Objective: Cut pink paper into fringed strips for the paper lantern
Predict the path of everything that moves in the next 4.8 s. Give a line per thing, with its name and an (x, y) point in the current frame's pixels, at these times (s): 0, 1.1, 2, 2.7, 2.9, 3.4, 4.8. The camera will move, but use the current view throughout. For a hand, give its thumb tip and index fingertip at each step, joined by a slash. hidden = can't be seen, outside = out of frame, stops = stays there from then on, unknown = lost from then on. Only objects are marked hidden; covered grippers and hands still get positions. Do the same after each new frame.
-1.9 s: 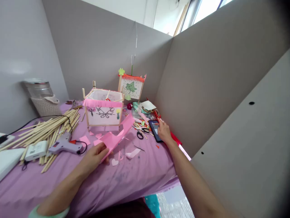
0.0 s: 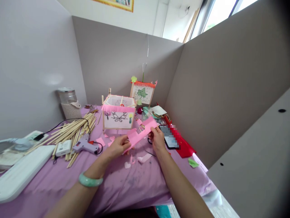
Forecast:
large folded pink paper sheet: (141, 134) (133, 127) (134, 126) (132, 122) stops
black-handled scissors: (150, 140) (150, 138) (149, 142) (154, 150) (148, 162) (150, 148) (150, 152)
small pale pink paper scrap: (145, 159) (145, 159) (145, 159) (145, 159) (145, 159) (145, 159) (151, 123)
left hand: (133, 145)/(132, 142) (128, 136)/(125, 138) (128, 136)/(126, 137) (126, 133)/(123, 134) stops
right hand: (151, 127)/(152, 130) (152, 135)/(153, 135) (154, 144)/(150, 139) (161, 153)/(155, 152) (156, 162)/(149, 161) (155, 152)/(150, 148) (152, 125)/(152, 125)

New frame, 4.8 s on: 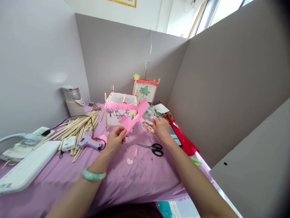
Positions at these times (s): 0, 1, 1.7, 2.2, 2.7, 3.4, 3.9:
large folded pink paper sheet: (135, 120) (132, 146) (132, 164) (136, 157) (138, 148) (135, 142) hidden
black-handled scissors: (152, 148) (152, 148) (152, 150) (165, 152) (173, 160) (160, 155) (163, 160)
left hand: (128, 130)/(126, 131) (113, 148)/(108, 155) (131, 175)/(135, 172) (130, 154)/(129, 157) (136, 143)/(132, 146) (134, 132)/(133, 132) unknown
right hand: (154, 123)/(154, 123) (155, 146)/(155, 146) (160, 152)/(156, 149) (171, 156)/(169, 151) (176, 165)/(172, 155) (164, 159)/(158, 150) (167, 164)/(161, 160)

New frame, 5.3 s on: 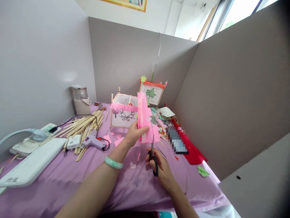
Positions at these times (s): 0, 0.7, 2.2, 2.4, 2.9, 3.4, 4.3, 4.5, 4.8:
large folded pink paper sheet: (144, 118) (144, 118) (146, 119) (149, 121) (148, 120) (150, 118) (144, 130) stops
left hand: (150, 127)/(149, 123) (149, 128)/(148, 123) (151, 129)/(149, 124) (153, 132)/(151, 126) (152, 132)/(151, 126) (150, 132)/(150, 126) (148, 141)/(149, 137) stops

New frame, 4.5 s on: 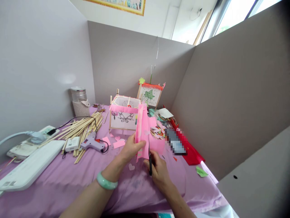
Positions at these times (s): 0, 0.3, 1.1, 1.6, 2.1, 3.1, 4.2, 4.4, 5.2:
large folded pink paper sheet: (143, 131) (143, 131) (146, 134) (146, 134) (148, 136) (151, 140) stops
black-handled scissors: (150, 154) (150, 153) (153, 154) (153, 153) (154, 153) (157, 153) (158, 147) (158, 147) (159, 145)
notched pink paper offcut strip: (157, 144) (156, 143) (157, 129) (157, 129) (159, 129) (162, 131) (167, 133) (167, 133) (169, 135)
left hand: (146, 143)/(147, 137) (147, 143)/(147, 138) (149, 147)/(148, 143) (149, 147)/(149, 143) (150, 150)/(150, 144) (152, 154)/(152, 147) (156, 154)/(154, 146) stops
right hand: (146, 160)/(146, 153) (146, 160)/(146, 152) (148, 159)/(148, 154) (148, 159)/(148, 152) (149, 158)/(149, 153) (152, 156)/(152, 150) (153, 152)/(154, 148) (153, 151)/(153, 147) (152, 148)/(154, 146)

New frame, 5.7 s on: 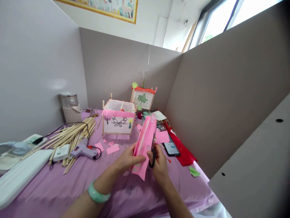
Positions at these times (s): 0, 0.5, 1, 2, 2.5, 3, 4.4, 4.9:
large folded pink paper sheet: (145, 146) (145, 146) (145, 146) (145, 148) (145, 149) (147, 150) (143, 147) (119, 138)
black-handled scissors: (153, 148) (153, 147) (154, 145) (154, 145) (156, 143) (157, 142) (158, 138) (146, 141)
notched pink paper offcut strip: (162, 136) (162, 136) (162, 136) (163, 136) (164, 135) (164, 135) (172, 140) (151, 154)
left hand: (147, 158)/(147, 148) (147, 158)/(147, 149) (147, 160)/(147, 149) (148, 159)/(148, 148) (148, 161)/(148, 150) (149, 164)/(149, 153) (146, 160)/(146, 148) (122, 140)/(131, 142)
right hand: (147, 151)/(148, 147) (147, 150)/(147, 147) (147, 148)/(147, 145) (147, 146)/(147, 142) (149, 144)/(148, 142) (152, 142)/(150, 140) (154, 136)/(153, 137) (142, 146)/(146, 135)

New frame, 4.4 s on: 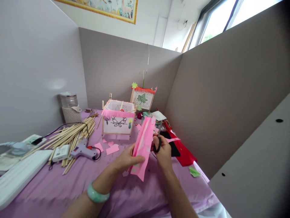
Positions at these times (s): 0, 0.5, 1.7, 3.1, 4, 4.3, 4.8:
large folded pink paper sheet: (143, 147) (118, 139) (117, 136) (106, 136) stops
black-handled scissors: (158, 138) (146, 141) (143, 147) (132, 157) stops
notched pink paper offcut strip: (172, 140) (150, 154) stops
left hand: (146, 160)/(146, 148) (122, 141)/(130, 143) (125, 142)/(124, 143) (113, 134)/(113, 136) stops
right hand: (154, 136)/(153, 137) (142, 146)/(145, 136) (138, 152)/(140, 142) (128, 163)/(130, 157) (128, 165)/(129, 156) stops

